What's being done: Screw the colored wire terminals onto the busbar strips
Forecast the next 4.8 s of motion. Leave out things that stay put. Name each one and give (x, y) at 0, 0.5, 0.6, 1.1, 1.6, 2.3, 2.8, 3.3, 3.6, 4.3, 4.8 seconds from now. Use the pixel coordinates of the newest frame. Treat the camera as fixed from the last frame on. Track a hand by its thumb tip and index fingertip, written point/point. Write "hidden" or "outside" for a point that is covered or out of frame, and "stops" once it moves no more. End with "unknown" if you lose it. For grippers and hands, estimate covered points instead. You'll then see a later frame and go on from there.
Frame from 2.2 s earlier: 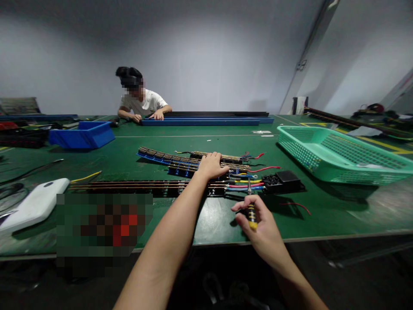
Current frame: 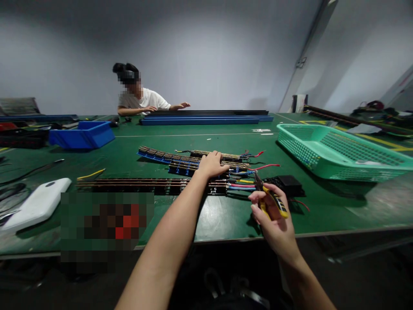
yellow-handled pliers: (266, 195) (286, 186) (297, 186) (262, 168) (264, 169) (263, 148) (248, 163) (266, 161) (270, 198) (250, 214) (263, 205)
right hand: (255, 205)/(264, 186) (275, 197)/(289, 173) (285, 192)/(295, 170) (253, 174)/(257, 162) (254, 174)/(257, 164) (263, 159)/(261, 143) (242, 164)/(245, 161) (268, 147)/(265, 154) (273, 200)/(268, 190) (251, 220)/(239, 204) (253, 198)/(253, 206)

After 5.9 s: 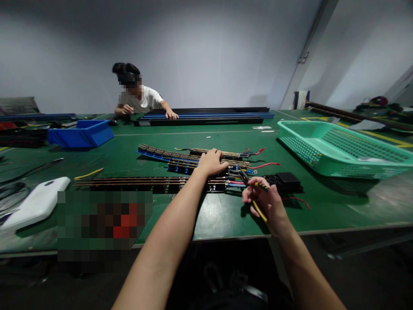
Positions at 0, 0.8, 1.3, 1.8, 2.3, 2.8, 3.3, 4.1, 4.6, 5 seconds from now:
yellow-handled pliers: (255, 191) (253, 193) (260, 192) (271, 176) (253, 171) (246, 172) (271, 167) (293, 147) (262, 151) (246, 160)
right hand: (270, 183)/(250, 185) (251, 197)/(244, 191) (254, 196)/(256, 190) (269, 182)/(274, 166) (251, 182)/(246, 168) (253, 183)/(252, 158) (268, 182)/(282, 159) (284, 168)/(306, 135) (260, 158)/(264, 145) (237, 161)/(244, 160)

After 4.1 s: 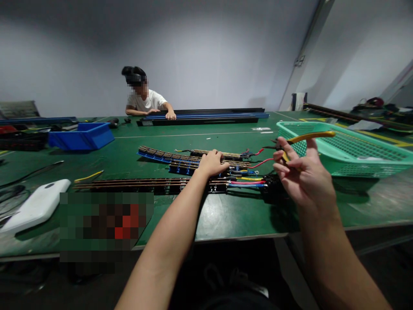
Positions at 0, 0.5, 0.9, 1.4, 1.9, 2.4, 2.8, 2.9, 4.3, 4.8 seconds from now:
yellow-handled pliers: (292, 146) (262, 151) (246, 159) (258, 154) (256, 159) (261, 189) (273, 217) (273, 217) (266, 210) (258, 222)
right hand: (284, 166)/(304, 134) (260, 158)/(263, 144) (237, 160)/(244, 160) (252, 143)/(254, 151) (250, 157)/(256, 148) (255, 203)/(262, 183) (264, 222)/(268, 208) (268, 226)/(273, 207) (274, 199)/(267, 204) (237, 230)/(246, 221)

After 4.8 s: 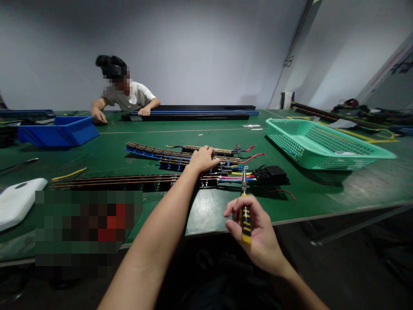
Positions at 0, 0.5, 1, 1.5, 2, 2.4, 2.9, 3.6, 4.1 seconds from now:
yellow-handled pliers: (245, 214) (245, 186) (244, 192) (254, 174) (252, 168) (264, 164) (263, 161) (252, 158) (250, 160)
right hand: (226, 222)/(234, 213) (250, 175)/(241, 178) (240, 185)/(241, 183) (258, 161)/(251, 164) (258, 146)/(250, 156) (277, 144)/(259, 156) (262, 168)/(259, 156) (252, 168)/(252, 151) (252, 170)/(248, 154)

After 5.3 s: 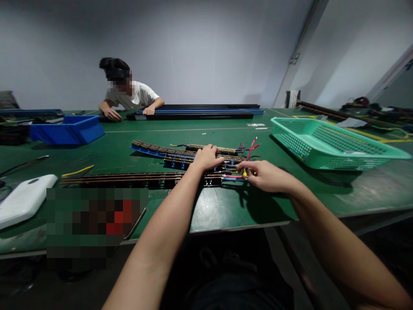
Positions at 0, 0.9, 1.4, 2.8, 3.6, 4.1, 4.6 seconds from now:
yellow-handled pliers: (245, 171) (256, 137) (242, 152) (260, 192) (249, 198) (257, 196) (258, 205)
right hand: (250, 180)/(238, 173) (257, 144)/(254, 132) (232, 156)/(236, 156) (277, 193)/(259, 186) (239, 199)/(237, 193) (269, 190)/(259, 186) (258, 198)/(249, 191)

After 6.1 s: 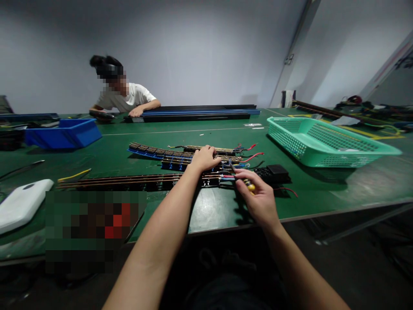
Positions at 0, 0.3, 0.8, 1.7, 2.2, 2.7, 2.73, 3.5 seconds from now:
yellow-handled pliers: (243, 179) (255, 185) (264, 162) (271, 150) (248, 143) (257, 149) (257, 149) (260, 203)
right hand: (238, 181)/(235, 177) (252, 182)/(249, 175) (276, 153)/(264, 154) (273, 140)/(272, 140) (241, 134)/(243, 138) (259, 127)/(258, 140) (265, 125)/(261, 139) (253, 223)/(261, 204)

